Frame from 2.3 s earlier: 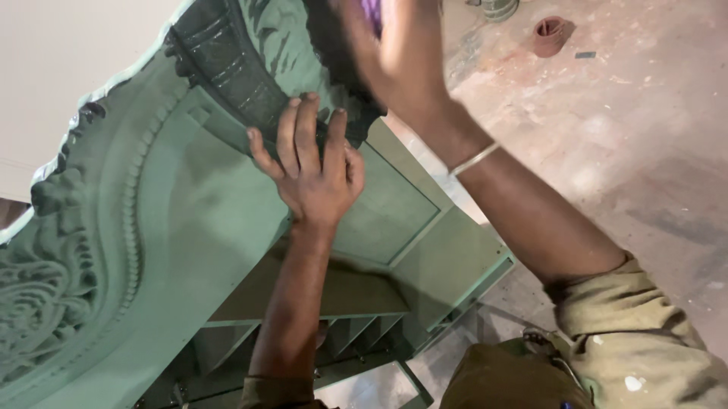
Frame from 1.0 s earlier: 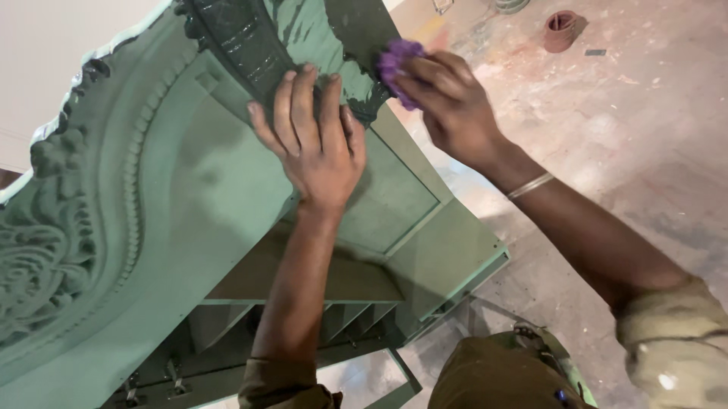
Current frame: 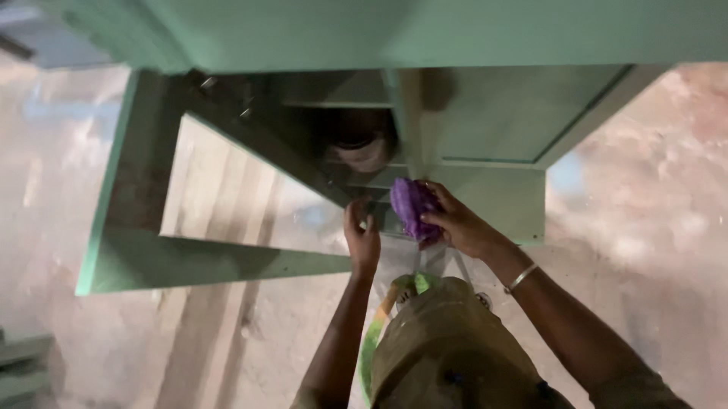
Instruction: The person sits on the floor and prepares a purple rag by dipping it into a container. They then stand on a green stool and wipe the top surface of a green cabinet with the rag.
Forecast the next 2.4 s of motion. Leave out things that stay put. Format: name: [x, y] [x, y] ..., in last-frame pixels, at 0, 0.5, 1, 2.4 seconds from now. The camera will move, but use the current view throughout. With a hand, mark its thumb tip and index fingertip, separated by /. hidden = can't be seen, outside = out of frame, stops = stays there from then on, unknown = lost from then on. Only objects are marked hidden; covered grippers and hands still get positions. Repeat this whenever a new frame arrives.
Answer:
purple rag: [414, 210] [381, 173] [356, 146] outside
left hand: [373, 216]/[368, 198] [357, 183]/[342, 167] [361, 184]/[336, 155] [707, 164]/outside
right hand: [423, 217]/[418, 183] [357, 144]/[357, 136] [360, 151]/[349, 141] outside

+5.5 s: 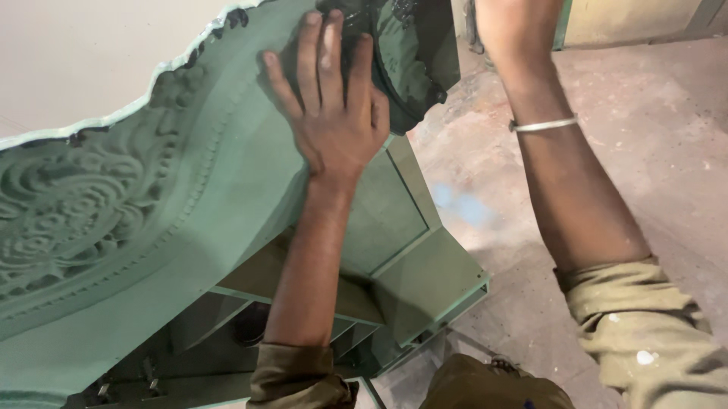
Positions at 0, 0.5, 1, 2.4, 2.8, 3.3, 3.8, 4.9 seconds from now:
purple rag: hidden hidden [457, 22] [417, 73] [441, 54] [475, 56] [416, 81] [460, 92]
left hand: [354, 80]/[360, 37] [355, 77]/[364, 36] [361, 78]/[367, 36] [361, 78]/[366, 40] [362, 79]/[369, 46] [360, 79]/[361, 46] [364, 79]/[368, 47] [374, 100]/[385, 73]

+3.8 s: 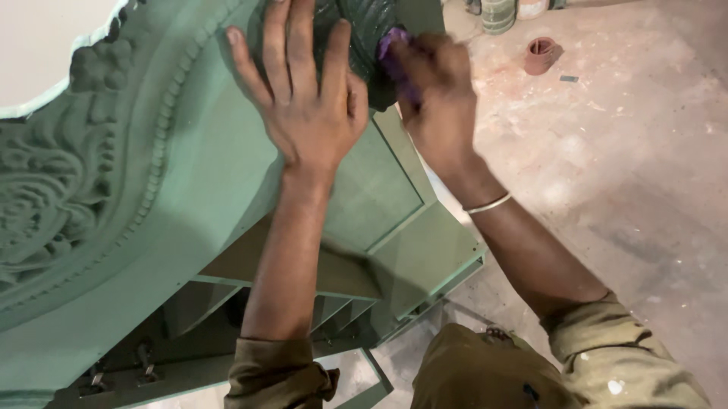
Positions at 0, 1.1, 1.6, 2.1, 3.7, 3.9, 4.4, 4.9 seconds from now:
purple rag: [397, 59] [448, 71] [424, 81] [454, 65] hidden [363, 87] [406, 110] [421, 113]
left hand: [335, 60]/[337, 22] [349, 84]/[361, 51] [349, 82]/[362, 51] [350, 85]/[364, 50] [338, 90]/[310, 66] [338, 105]/[306, 72] [348, 131]/[331, 91] [337, 195]/[327, 160]
right hand: [408, 86]/[397, 41] [441, 76]/[459, 49] [423, 89]/[418, 49] [471, 60]/[468, 35] unknown

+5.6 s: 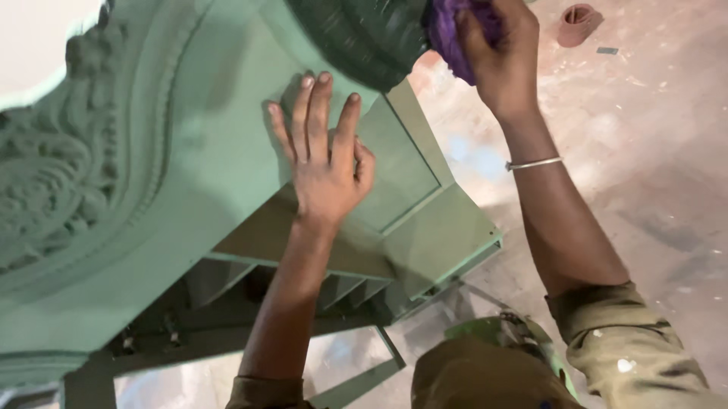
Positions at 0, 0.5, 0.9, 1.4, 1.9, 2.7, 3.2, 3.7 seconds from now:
purple rag: [461, 34] outside outside outside outside outside outside hidden
left hand: [350, 136]/[352, 93] [379, 56]/[385, 7] [389, 58]/[386, 19] [387, 61]/[387, 22] [384, 53]/[381, 16] [371, 51]/[383, 16] [375, 51]/[389, 17] [385, 99]/[390, 60]
right hand: [464, 10]/outside outside outside outside outside unknown

